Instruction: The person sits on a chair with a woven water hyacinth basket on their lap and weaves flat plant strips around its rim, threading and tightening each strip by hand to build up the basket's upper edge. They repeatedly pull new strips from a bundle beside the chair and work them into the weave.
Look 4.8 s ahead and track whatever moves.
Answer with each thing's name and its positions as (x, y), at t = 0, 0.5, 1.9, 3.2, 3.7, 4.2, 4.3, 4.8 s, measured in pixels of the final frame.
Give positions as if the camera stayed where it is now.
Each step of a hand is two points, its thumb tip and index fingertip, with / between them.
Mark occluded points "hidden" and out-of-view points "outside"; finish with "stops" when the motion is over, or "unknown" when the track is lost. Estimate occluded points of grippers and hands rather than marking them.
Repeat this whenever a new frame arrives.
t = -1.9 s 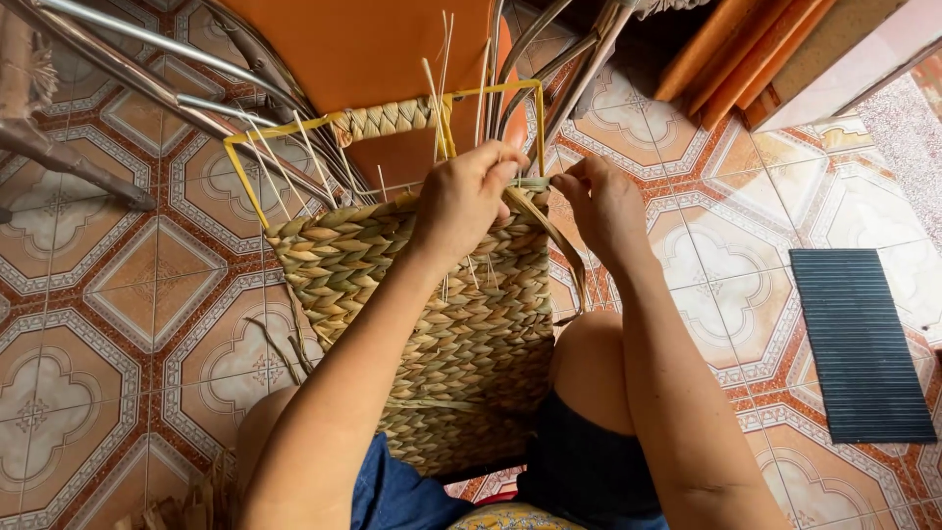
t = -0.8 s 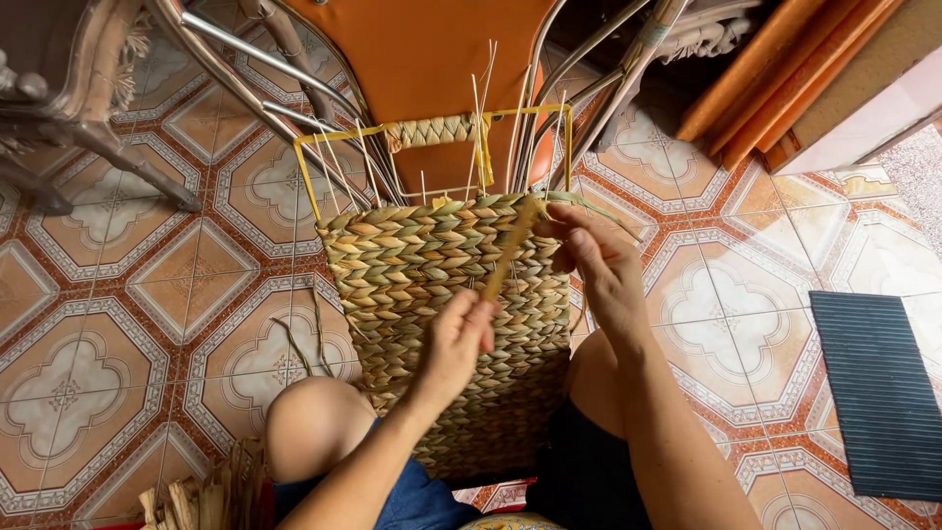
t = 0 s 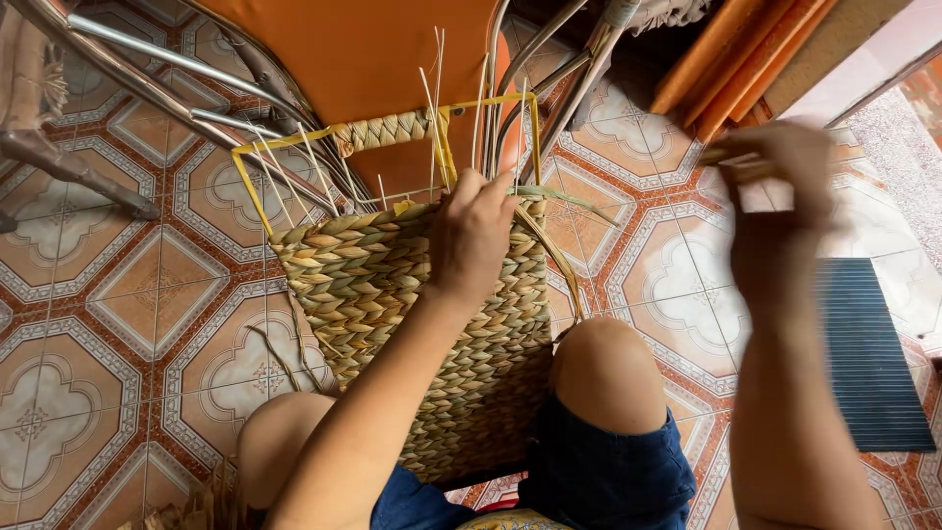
woven water hyacinth basket panel: (427, 317) (431, 312) (421, 307) (429, 293) (426, 293) stops
tan water hyacinth strip: (743, 165) (533, 182) (581, 115) (598, 159) (529, 130) (463, 143) (478, 151) (489, 216)
greenish water hyacinth strip: (567, 200) (528, 190) hidden (587, 196) (590, 199) (705, 220) (693, 184) (609, 159)
left hand: (518, 199)/(511, 175) (519, 203)/(511, 200) (520, 166)/(513, 177) (521, 169)/(527, 159) (540, 155)/(533, 162) (530, 154)/(528, 157) (526, 154)/(522, 151) (521, 131)/(509, 141)
right hand: (686, 176)/(703, 154) (539, 186)/(533, 169) (536, 150)/(528, 138) (663, 132)/(637, 133) (573, 147)/(565, 115) (542, 163)/(542, 154) (540, 163)/(551, 141) (551, 180)/(525, 158)

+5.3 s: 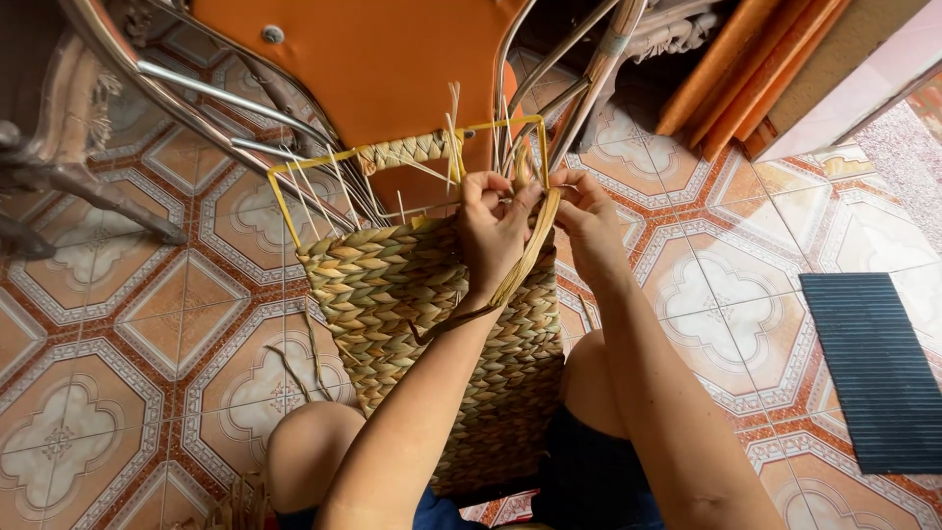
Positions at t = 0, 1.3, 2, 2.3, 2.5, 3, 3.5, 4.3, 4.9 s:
tan water hyacinth strip: (518, 268) (467, 197) (454, 242) (473, 217) (478, 217) (490, 220) (402, 192) (500, 273) (416, 308)
greenish water hyacinth strip: (525, 165) (477, 327) (520, 371) (515, 308) (513, 307) (402, 353) (436, 296) (486, 214) (465, 225)
left hand: (535, 185)/(509, 185) (520, 219)/(525, 193) (541, 250)/(546, 212) (465, 227)/(441, 229) (474, 230)/(442, 229) (490, 221)/(480, 235) (508, 188)/(508, 181) (466, 223)/(452, 226) (449, 228)/(457, 243)
right hand: (548, 198)/(552, 182) (545, 184)/(543, 178) (522, 206)/(518, 192) (529, 189)/(533, 183) (528, 182)/(534, 180) (518, 213)/(511, 195) (525, 191)/(521, 183) (512, 190)/(520, 185) (505, 219)/(494, 196)

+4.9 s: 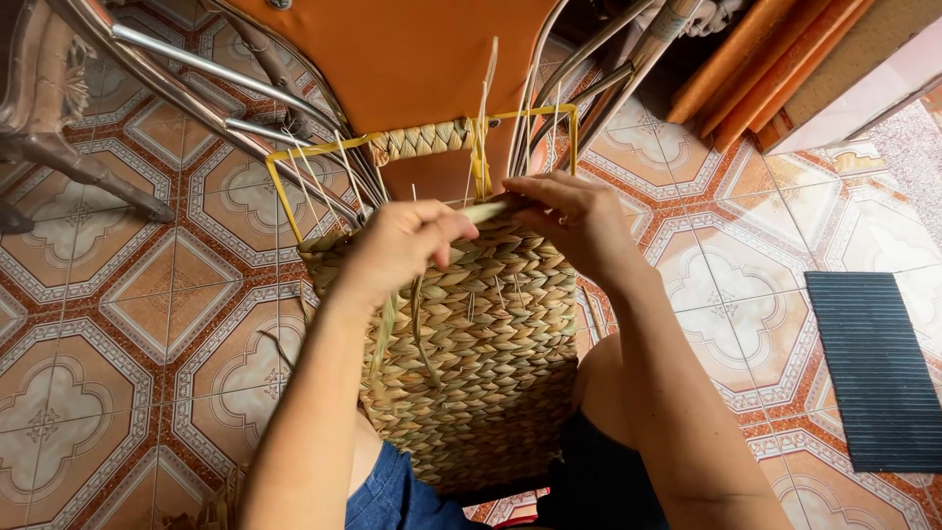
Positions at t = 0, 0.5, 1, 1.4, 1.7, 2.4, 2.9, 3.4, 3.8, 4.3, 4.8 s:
woven water hyacinth basket panel: (453, 312) (448, 310) (444, 318) (442, 321) (440, 308) (469, 382) (465, 370) (452, 365) (455, 359) (466, 359) (459, 372)
tan water hyacinth strip: (419, 302) (456, 297) (490, 292) (501, 293) (501, 293) (501, 293) (501, 293) (510, 243) (495, 240) (387, 236) (385, 185)
greenish water hyacinth strip: (471, 215) (417, 125) (404, 232) (411, 223) (413, 238) (413, 238) (413, 238) (389, 278) (382, 278) (414, 238) hidden
left hand: (459, 219)/(466, 235) (495, 182)/(503, 177) (482, 225)/(468, 204) (346, 242)/(339, 242) (305, 275)/(299, 254) (334, 395)/(322, 363) (358, 400)/(292, 369) (516, 298)/(483, 272) (489, 261)/(479, 256) (459, 372)/(438, 364) (481, 230)/(485, 218)
right hand: (518, 211)/(508, 187) (526, 181)/(522, 179) (502, 198)/(491, 196) (562, 166)/(571, 150) (564, 178)/(539, 172) (627, 248)/(597, 234) (604, 239)/(592, 212) (523, 237)/(512, 209) (523, 263)/(511, 240) (511, 236)/(517, 228) (511, 247)/(514, 239)

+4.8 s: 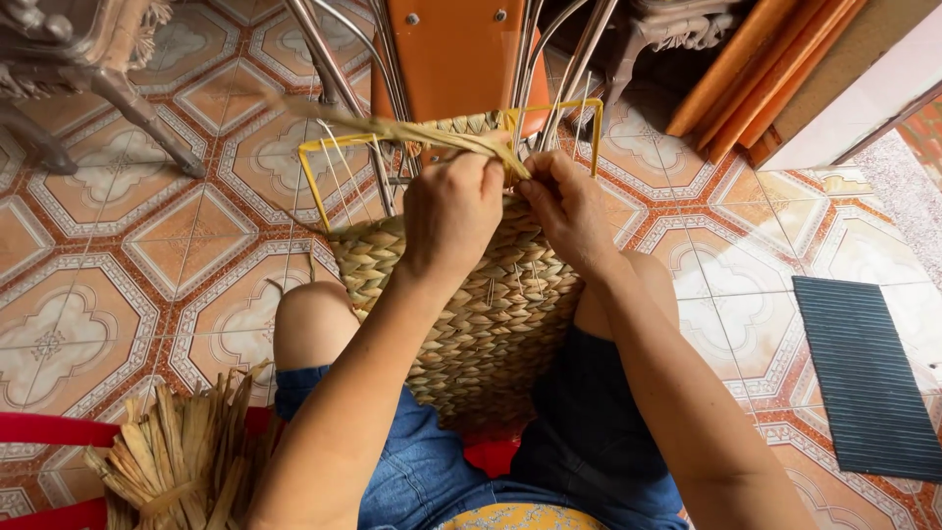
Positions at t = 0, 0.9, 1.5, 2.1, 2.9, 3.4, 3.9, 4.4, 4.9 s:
tan water hyacinth strip: (419, 135) (387, 206) (493, 268) (474, 222) (475, 228) (458, 246) (470, 213) (382, 101) (397, 236)
greenish water hyacinth strip: hidden hidden (347, 211) (470, 217) (446, 241) (442, 201) (343, 227) (337, 232) hidden
left hand: (499, 163)/(504, 156) (524, 233)/(529, 225) (465, 224)/(454, 221) (462, 235)/(458, 230) (460, 175)/(471, 182) (428, 213)/(424, 207) (445, 220)/(442, 210) (446, 231)/(436, 217) (468, 206)/(454, 187)
right hand: (521, 186)/(525, 179) (515, 186)/(514, 177) (516, 192)/(522, 191) (502, 223)/(498, 205) (508, 190)/(512, 184) (491, 196)/(493, 192) (517, 190)/(514, 186) (480, 203)/(481, 194) (480, 227)/(476, 204)

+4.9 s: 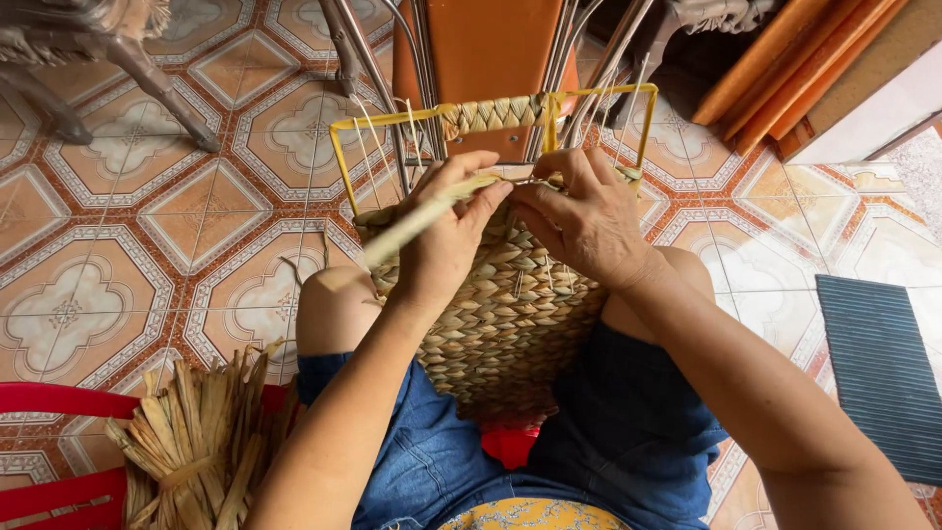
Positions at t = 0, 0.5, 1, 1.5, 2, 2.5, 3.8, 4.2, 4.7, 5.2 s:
woven water hyacinth basket panel: (493, 272) (508, 240) (506, 237) (513, 233) (513, 247) (513, 240) (499, 295) (494, 289) (496, 297) (478, 292)
tan water hyacinth strip: (427, 218) (498, 263) (514, 232) (502, 200) (503, 196) (504, 191) (498, 289) (498, 289) (498, 289) (422, 138)
greenish water hyacinth strip: hidden hidden hidden hidden hidden (504, 177) (431, 259) (402, 242) (374, 231) (321, 249)
left hand: (504, 190)/(490, 168) (514, 201)/(514, 183) (517, 209)/(513, 186) (529, 208)/(520, 176) (517, 208)/(512, 183) (480, 216)/(492, 188) (299, 299)/(313, 296) (263, 262)/(268, 260) (487, 254)/(468, 220) (478, 206)/(463, 193)
right hand: (516, 213)/(514, 188) (626, 50)/(611, 63) (526, 192)/(515, 200) (515, 186)/(526, 192) (524, 172)/(516, 169) (527, 172)/(512, 173) (606, 196)/(670, 141) (531, 197)/(590, 126) (554, 201)/(545, 183) (497, 178)/(502, 169)

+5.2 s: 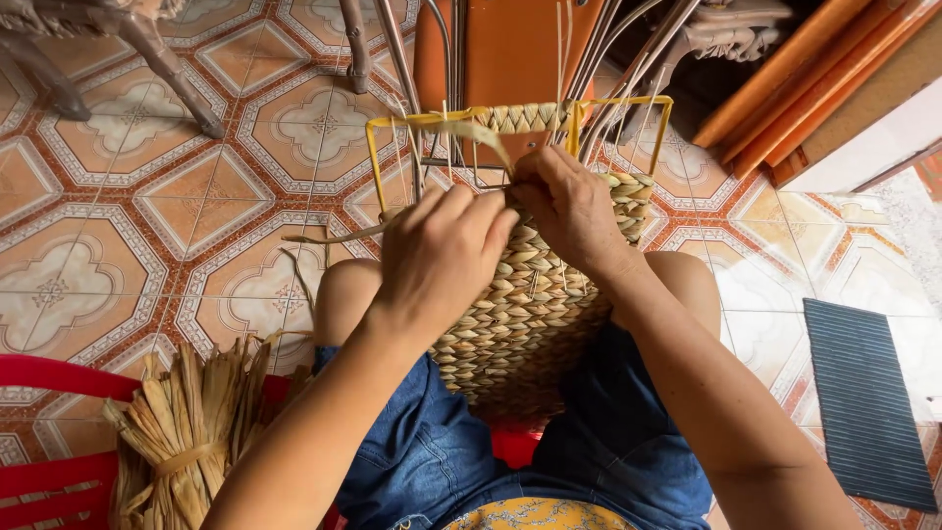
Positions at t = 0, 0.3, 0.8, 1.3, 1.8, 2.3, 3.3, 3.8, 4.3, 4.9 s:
woven water hyacinth basket panel: (512, 287) (522, 292) (520, 303) (515, 316) (535, 304) (537, 309) (546, 326) (530, 312) (525, 306) (543, 353)
tan water hyacinth strip: (471, 135) (489, 110) (464, 219) (431, 223) (431, 223) (431, 223) (431, 223) (431, 223) (431, 223) hidden
greenish water hyacinth strip: (368, 233) (370, 227) (417, 224) (445, 271) (445, 271) (445, 271) (445, 271) (445, 271) (445, 271) hidden
long dried water hyacinth strip: hidden hidden hidden hidden hidden hidden hidden (280, 356) (131, 374) (370, 316)
left hand: (509, 207)/(494, 194) (520, 197)/(516, 202) (465, 222)/(454, 219) (290, 252)/(275, 232) (275, 438)/(263, 426) (313, 430)/(303, 422) (274, 406)/(255, 376) (317, 363)/(303, 362) (126, 302)/(130, 291) (521, 261)/(522, 248)
right hand: (521, 184)/(528, 176) (531, 189)/(532, 180) (515, 191)/(518, 185) (610, 224)/(601, 215) (623, 217)/(610, 212) (610, 223)/(600, 217) (637, 214)/(627, 217) (639, 209)/(625, 213) (622, 213)/(611, 218) (548, 228)/(547, 201)

